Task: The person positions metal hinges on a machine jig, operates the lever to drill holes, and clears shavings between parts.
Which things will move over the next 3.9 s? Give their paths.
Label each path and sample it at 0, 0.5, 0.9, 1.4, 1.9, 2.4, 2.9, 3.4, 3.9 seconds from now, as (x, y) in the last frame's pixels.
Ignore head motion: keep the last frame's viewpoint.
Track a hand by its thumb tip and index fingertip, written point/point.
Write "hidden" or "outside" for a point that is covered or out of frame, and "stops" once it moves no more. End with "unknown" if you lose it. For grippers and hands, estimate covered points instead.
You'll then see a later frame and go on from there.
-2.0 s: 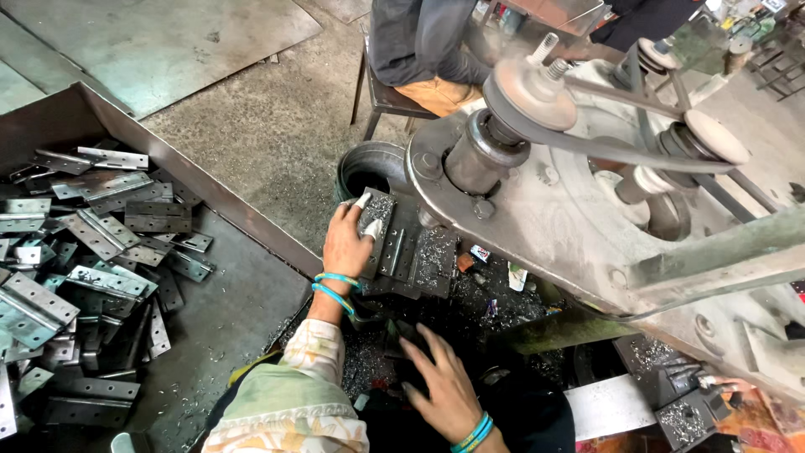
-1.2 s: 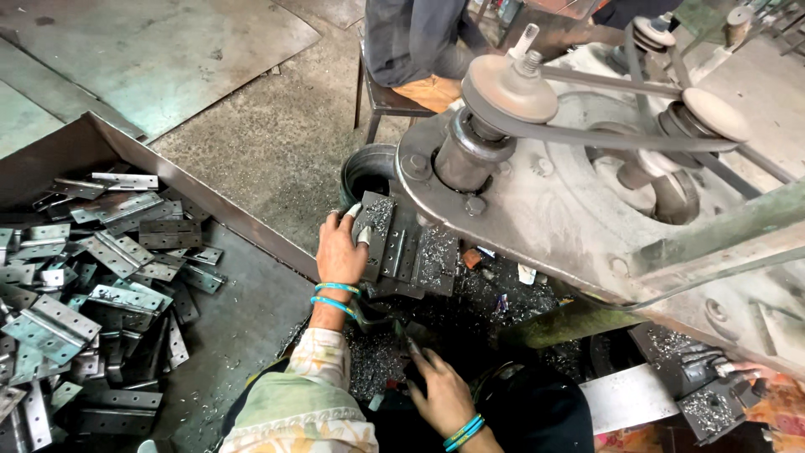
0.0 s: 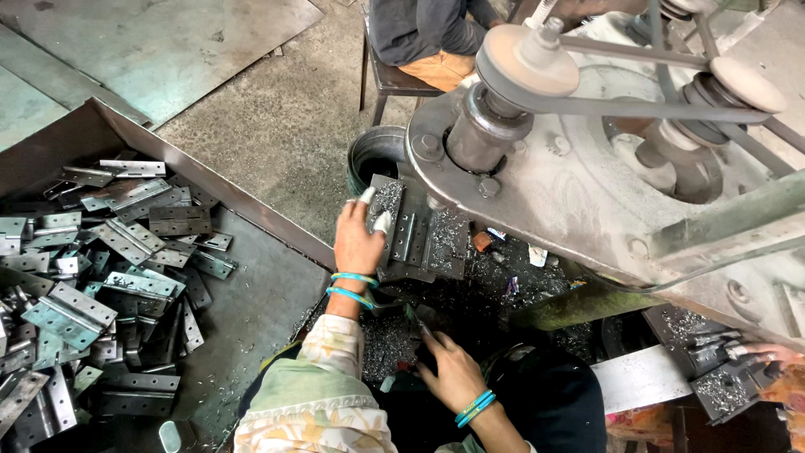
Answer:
steel butt hinge: (410, 237) (410, 237) (400, 229) (402, 226) stops
machine lever with wrapped handle: (424, 337) (423, 334) (417, 334) (419, 332) (414, 351) (416, 352) (422, 335) (414, 340) (415, 337)
left hand: (384, 219)/(368, 193) (380, 218)/(368, 198) (401, 264)/(401, 250) (403, 259)/(399, 254) (398, 257)/(395, 247) (396, 244)/(399, 230) (295, 169)/(305, 164) (278, 182)/(286, 175) (279, 185)/(286, 178)
right hand: (420, 367)/(426, 330) (419, 369)/(424, 329) (411, 361)/(421, 317) (414, 359)/(428, 319) (410, 380)/(422, 335) (413, 382)/(422, 331) (418, 365)/(427, 321) (408, 368)/(420, 323) (413, 372)/(424, 324)

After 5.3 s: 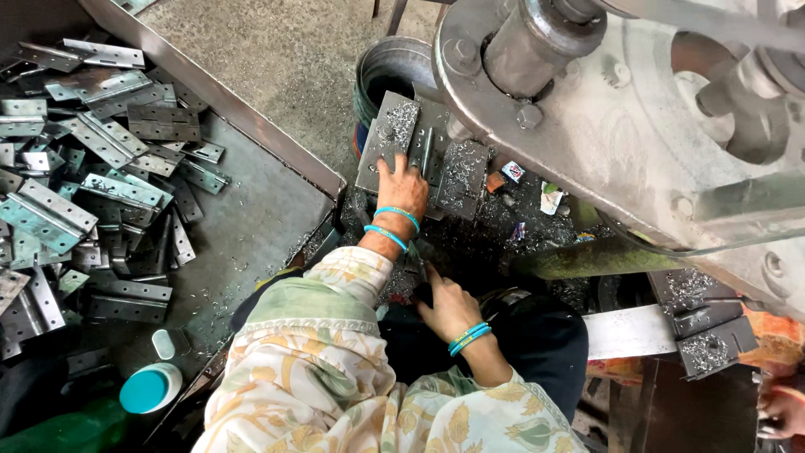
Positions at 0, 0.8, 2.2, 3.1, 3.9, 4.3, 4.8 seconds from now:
steel butt hinge: (425, 154) (429, 156) (423, 138) (423, 134) stops
machine lever with wrapped handle: (424, 277) (427, 282) (423, 281) (417, 300) (416, 294) (421, 276) (426, 275)
left hand: (418, 189)/(415, 183) (412, 187)/(410, 183) (419, 174)/(417, 155) (418, 167)/(418, 148) (421, 171)/(419, 149) stops
right hand: (416, 301)/(430, 260) (419, 311)/(433, 265) (417, 309)/(420, 286) (406, 327)/(409, 306) (405, 322)/(407, 303) (414, 307)/(419, 289) (415, 302)/(423, 284)

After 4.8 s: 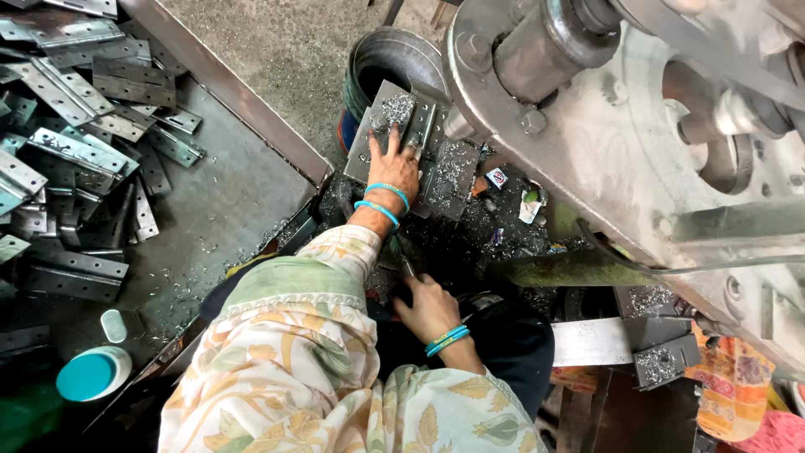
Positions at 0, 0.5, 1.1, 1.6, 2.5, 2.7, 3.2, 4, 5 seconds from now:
steel butt hinge: (424, 130) (424, 130) (424, 132) (326, 145) (150, 170) (185, 169) (177, 149) hidden hidden
machine lever with wrapped handle: (407, 274) (406, 274) (400, 293) (413, 278) (408, 269) (405, 269) (409, 272) stops
left hand: (418, 171)/(416, 150) (414, 166)/(414, 143) (417, 168)/(413, 148) (330, 136)/(313, 116) (186, 163)/(185, 166) (233, 168)/(234, 166) (215, 158)/(218, 148) (234, 149)/(239, 125) (228, 154)/(224, 125)
right hand: (394, 301)/(403, 283) (395, 303)/(404, 283) (388, 324)/(394, 302) (406, 300)/(411, 270) (406, 294)/(411, 271) (404, 293)/(409, 271) (401, 300)/(407, 276) stops

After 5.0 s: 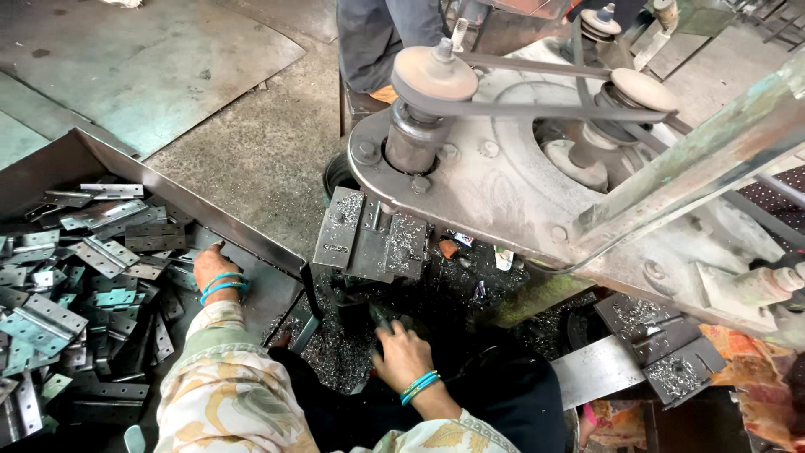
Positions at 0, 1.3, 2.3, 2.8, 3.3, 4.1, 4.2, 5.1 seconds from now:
dark steel butt hinge: hidden hidden hidden (300, 290) (293, 290) (283, 293) (285, 295) (281, 278)
machine lever with wrapped handle: (382, 325) (378, 325) (404, 353) stops
left hand: (226, 263)/(222, 242) (229, 263)/(233, 252) (266, 273)/(270, 247) (286, 290)/(293, 269) (282, 288)/(291, 261) (265, 288)/(271, 256) (263, 292)/(270, 258) (260, 277)/(274, 245)
right hand: (375, 356)/(380, 333) (372, 351)/(378, 329) (394, 368)/(388, 360) (372, 429)/(362, 407) (419, 411)/(417, 395) (456, 340)/(459, 335) (433, 367)/(429, 350) (364, 422)/(358, 402)

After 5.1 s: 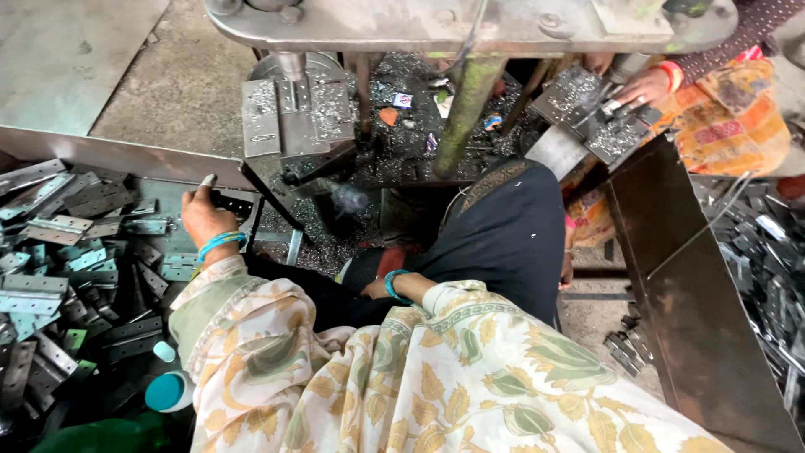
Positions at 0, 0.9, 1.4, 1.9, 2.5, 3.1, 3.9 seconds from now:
dark steel butt hinge: (234, 205) (231, 209) (249, 206) (252, 209) (318, 139) (319, 147) (316, 140)
machine lever with wrapped handle: (345, 198) (345, 198) (345, 198) (345, 198) (335, 184) (335, 194) (319, 191)
left hand: (213, 210)/(211, 176) (211, 214)/(210, 178) (227, 213)/(229, 176) (238, 211)/(232, 179) (330, 176)/(337, 157) (323, 180)/(329, 172) (322, 167)/(317, 163)
right hand: (367, 307)/(359, 297) (383, 305)/(383, 295) (423, 219)/(420, 209) (410, 256)/(403, 244) (375, 206)/(358, 191) (376, 224)/(349, 199) (349, 216)/(347, 188)

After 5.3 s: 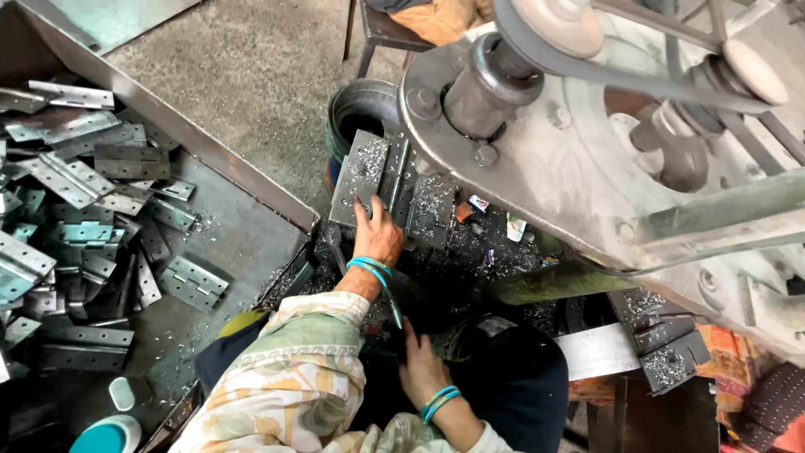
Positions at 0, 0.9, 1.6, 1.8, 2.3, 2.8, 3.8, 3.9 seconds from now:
dark steel butt hinge: (396, 191) (402, 185) (404, 182) (403, 178) (406, 173) (404, 172) (400, 203) (399, 211)
machine lever with wrapped handle: (401, 328) (405, 324) (403, 328) (408, 318) (404, 322) (406, 318) (409, 310) (409, 310)
left hand: (393, 235)/(384, 228) (393, 218)/(389, 213) (393, 214)/(392, 204) (395, 211)/(392, 205) (396, 208)/(393, 196) (397, 206)/(395, 189) (386, 247)/(383, 239) (385, 254)/(381, 247)
right hand: (402, 366)/(408, 319) (402, 360)/(406, 315) (402, 371)/(399, 333) (412, 358)/(407, 323) (403, 363)/(398, 330) (405, 354)/(399, 321) (409, 347)/(406, 314) (408, 345)/(406, 314)

